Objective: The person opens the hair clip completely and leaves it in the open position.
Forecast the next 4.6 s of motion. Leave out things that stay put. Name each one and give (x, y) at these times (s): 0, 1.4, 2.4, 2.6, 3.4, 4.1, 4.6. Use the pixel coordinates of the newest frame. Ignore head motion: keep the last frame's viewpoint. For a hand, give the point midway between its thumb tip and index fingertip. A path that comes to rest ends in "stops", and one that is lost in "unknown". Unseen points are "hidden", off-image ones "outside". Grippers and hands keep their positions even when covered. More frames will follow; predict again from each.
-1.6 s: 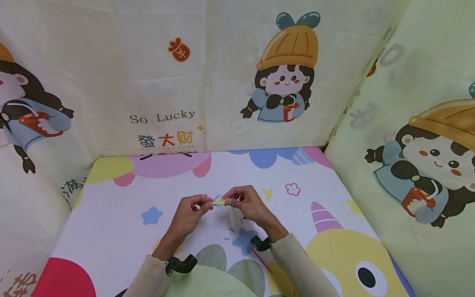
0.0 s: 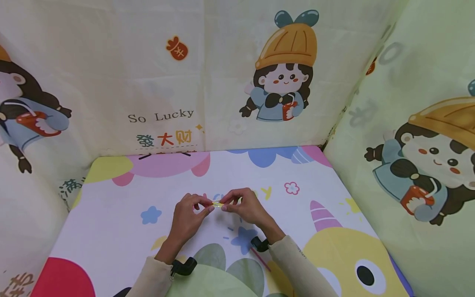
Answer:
yellow hair clip: (218, 205) (217, 213) (218, 215) (217, 215) hidden hidden hidden
left hand: (211, 208) (212, 217) (212, 217) (212, 217) (197, 211) (177, 214) (174, 221)
right hand: (220, 208) (220, 216) (220, 217) (220, 217) (209, 212) (197, 215) (189, 222)

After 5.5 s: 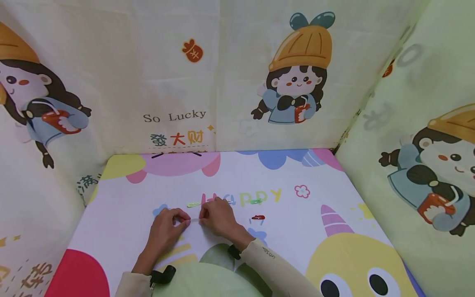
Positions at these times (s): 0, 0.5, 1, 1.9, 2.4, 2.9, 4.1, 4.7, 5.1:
white hair clip: (194, 220) (195, 214) (195, 209) (195, 205) (195, 206) (195, 206) (193, 209) (193, 214) (194, 217)
left hand: (186, 223) (187, 218) (188, 213) (187, 209) (188, 209) (188, 209) (186, 211) (186, 218) (187, 220)
right hand: (198, 223) (198, 216) (197, 211) (197, 207) (197, 206) (197, 207) (195, 210) (195, 216) (196, 218)

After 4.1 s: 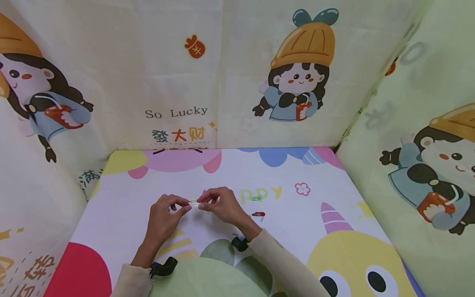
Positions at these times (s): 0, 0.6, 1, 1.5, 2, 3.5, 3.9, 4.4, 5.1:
white hair clip: (194, 205) (194, 210) (195, 213) stops
left hand: (187, 207) (187, 214) (188, 216) (190, 218) (190, 218) (188, 201) (187, 202) (187, 203) (189, 196)
right hand: (196, 206) (196, 212) (197, 214) (197, 216) (197, 217) (199, 200) (199, 201) (198, 201) (198, 195)

